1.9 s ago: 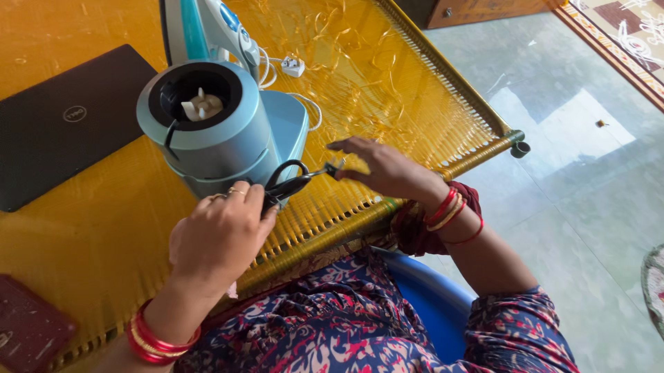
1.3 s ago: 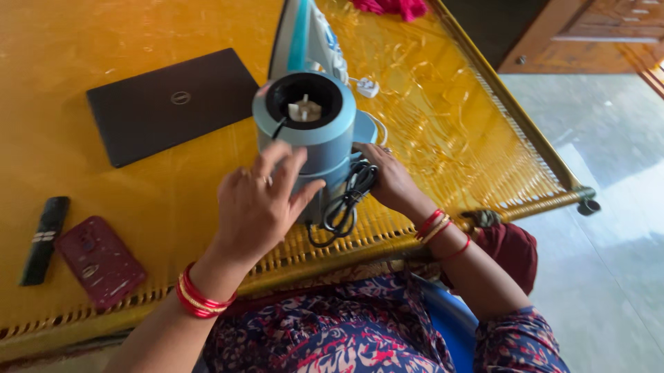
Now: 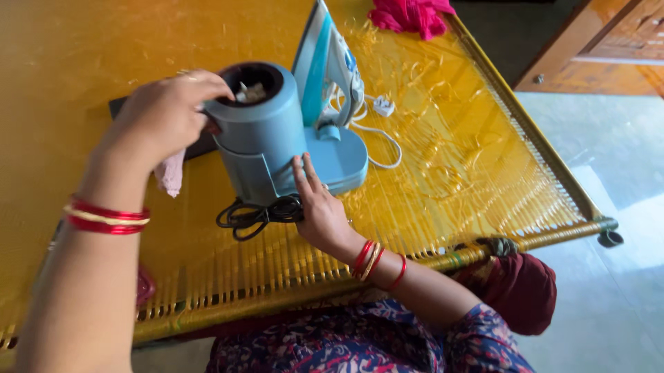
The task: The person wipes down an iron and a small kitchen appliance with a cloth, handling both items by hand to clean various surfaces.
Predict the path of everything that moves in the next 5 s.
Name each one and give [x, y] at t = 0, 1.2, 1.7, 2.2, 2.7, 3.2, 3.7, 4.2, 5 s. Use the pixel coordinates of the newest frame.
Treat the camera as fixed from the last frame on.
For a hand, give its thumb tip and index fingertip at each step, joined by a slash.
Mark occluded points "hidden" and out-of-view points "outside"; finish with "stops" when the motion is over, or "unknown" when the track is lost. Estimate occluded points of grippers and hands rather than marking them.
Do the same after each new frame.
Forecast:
light blue mixer grinder base: [272, 140] [270, 148] [277, 135] [278, 144] [278, 136] [277, 129] [278, 121] [275, 121] [276, 127]
pale pink cleaning cloth: [170, 171] [356, 123] [340, 144] [327, 161] [332, 128] [336, 117] [331, 120] [333, 137] [348, 138]
bundled black power cord with plug: [265, 213] [280, 245] stops
left hand: [202, 115]/[228, 90] [285, 103]/[251, 77] [269, 94]/[262, 96] [264, 101]/[260, 104] [265, 101]/[260, 107] stops
right hand: [300, 211]/[300, 153] [362, 149]/[363, 129] [304, 136]/[293, 119] [329, 195]/[324, 170] [322, 148]/[338, 125] [325, 140]/[339, 117] [312, 146]/[299, 121] [315, 164]/[310, 144] [340, 158]/[336, 147]

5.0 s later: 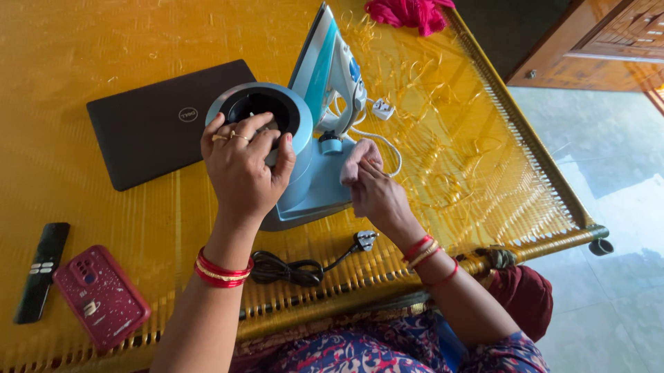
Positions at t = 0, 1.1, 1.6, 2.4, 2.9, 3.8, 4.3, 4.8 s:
light blue mixer grinder base: [296, 166] [296, 174] [282, 200] [289, 170] [287, 163] [284, 190] [288, 189] [281, 182]
pale pink cleaning cloth: [361, 163] [304, 86] [236, 121] [283, 82] [319, 112] [223, 130] [225, 136] [217, 115]
left hand: [287, 133]/[277, 138] [291, 139]/[278, 118] [129, 113]/[101, 52] [264, 121]/[232, 76] [240, 125]/[230, 77] [258, 164]/[188, 108] [259, 143]/[264, 110] [226, 128]/[217, 104]
right hand: [353, 184]/[348, 172] [309, 85]/[300, 85] [220, 169]/[209, 161] [310, 97]/[292, 95] [323, 139]/[328, 102] [249, 127]/[229, 117] [247, 97]/[232, 87] [252, 110]/[252, 87]

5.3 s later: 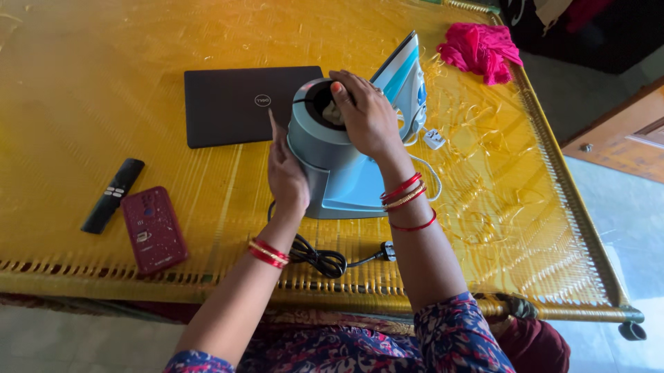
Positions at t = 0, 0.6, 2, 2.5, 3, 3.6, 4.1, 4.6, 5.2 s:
light blue mixer grinder base: [334, 155] [343, 160] [346, 177] [347, 171] [332, 163] [332, 136] [362, 188] [414, 196] [369, 176]
pale pink cleaning cloth: [277, 135] [309, 180] [291, 201] [287, 185] [299, 94] [291, 141] [285, 176] [309, 137] [344, 99]
left hand: [281, 136]/[280, 122] [340, 197]/[329, 187] [295, 181]/[302, 189] [282, 168]/[290, 168] [294, 77]/[322, 82] [317, 117]/[331, 127] [290, 172]/[290, 169] [326, 150]/[308, 108] [392, 114]/[382, 114]
right hand: [337, 85]/[334, 73] [338, 88]/[333, 76] [338, 95]/[335, 77] [340, 99]/[337, 82] [338, 105]/[342, 80] [337, 104]/[345, 77] [339, 100]/[345, 79] [398, 89]/[366, 81] [383, 145]/[363, 143]

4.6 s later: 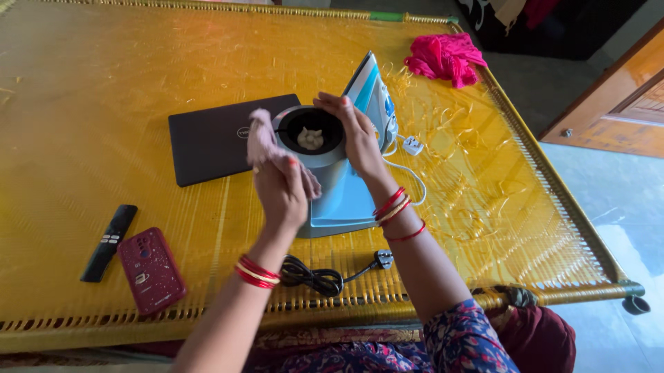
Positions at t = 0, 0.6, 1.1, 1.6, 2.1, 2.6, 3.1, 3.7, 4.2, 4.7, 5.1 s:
light blue mixer grinder base: [327, 176] [325, 182] [336, 194] [317, 172] [322, 190] [313, 162] stops
pale pink cleaning cloth: [272, 150] [305, 114] [287, 148] [300, 115] [281, 129] [309, 128] [399, 127] [449, 183] [416, 212] [403, 197] [403, 183]
left hand: [288, 160]/[269, 125] [350, 121]/[343, 122] [341, 202]/[342, 158] [295, 108]/[303, 93] [363, 142]/[354, 149] [354, 181]/[361, 183] [376, 134]/[369, 77] [416, 202]/[416, 191] [410, 206]/[418, 204] [394, 193]/[411, 171] [392, 184]/[386, 179]
right hand: [347, 98]/[321, 95] [354, 151]/[337, 152] [345, 164]/[341, 149] [352, 150]/[337, 150] [348, 163]/[337, 158] [362, 143]/[343, 139] [440, 108]/[439, 99] [465, 136]/[462, 131] [430, 149]/[424, 136] [458, 179]/[431, 173] [442, 171]/[449, 139]

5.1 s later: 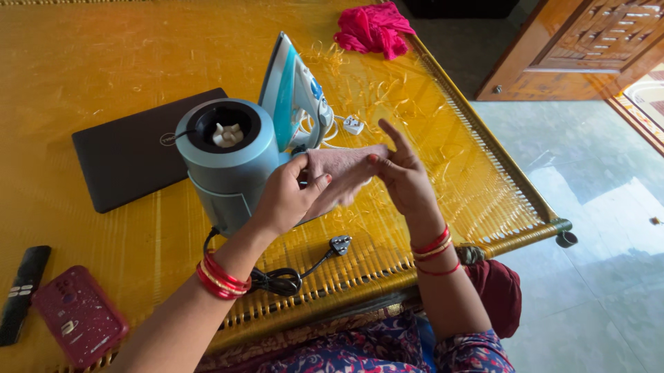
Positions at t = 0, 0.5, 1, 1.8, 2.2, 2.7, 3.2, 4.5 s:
light blue mixer grinder base: [237, 168] [237, 168] [237, 168] [253, 182] [254, 181] [228, 171] [221, 161] [252, 178]
pale pink cleaning cloth: [340, 174] [255, 146] [224, 123] [269, 119] [214, 124] [284, 130] [273, 153] [167, 150]
left hand: [328, 177]/[323, 173] [226, 124]/[210, 119] [224, 127]/[160, 68] [268, 124]/[243, 88] [210, 134]/[181, 111] [281, 125]/[261, 98] [274, 171]/[274, 132] [151, 153]/[167, 129]
right hand: [377, 156]/[380, 122] [316, 115]/[305, 89] [280, 148]/[273, 138] [284, 147]/[275, 140] [277, 148]/[267, 144] [266, 157]/[268, 132] [272, 148]/[267, 138] [282, 145]/[274, 140]

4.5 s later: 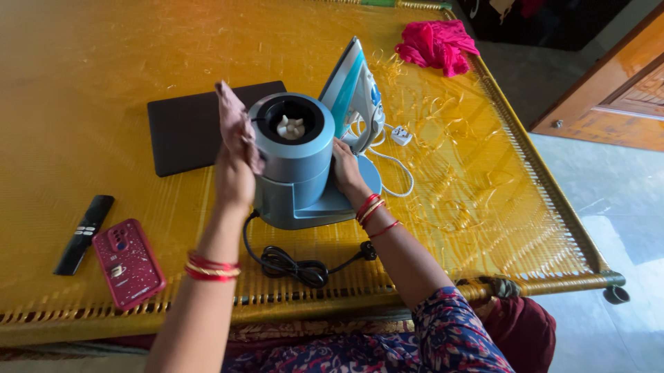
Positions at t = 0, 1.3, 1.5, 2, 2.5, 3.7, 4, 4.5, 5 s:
light blue mixer grinder base: [303, 166] [298, 155] [296, 158] [319, 163] [323, 173] [310, 157] [316, 180] [315, 176] [313, 171]
pale pink cleaning cloth: [238, 126] [284, 87] [239, 111] [274, 156] [308, 123] [290, 117] [314, 123] [315, 137] [312, 135]
left hand: [225, 126]/[241, 107] [259, 102]/[273, 102] [236, 131]/[255, 129] [306, 166]/[247, 139] [334, 145]/[308, 134] [305, 142]/[293, 122] [343, 123]/[329, 114] [313, 129]/[308, 125] [308, 119]/[305, 127]

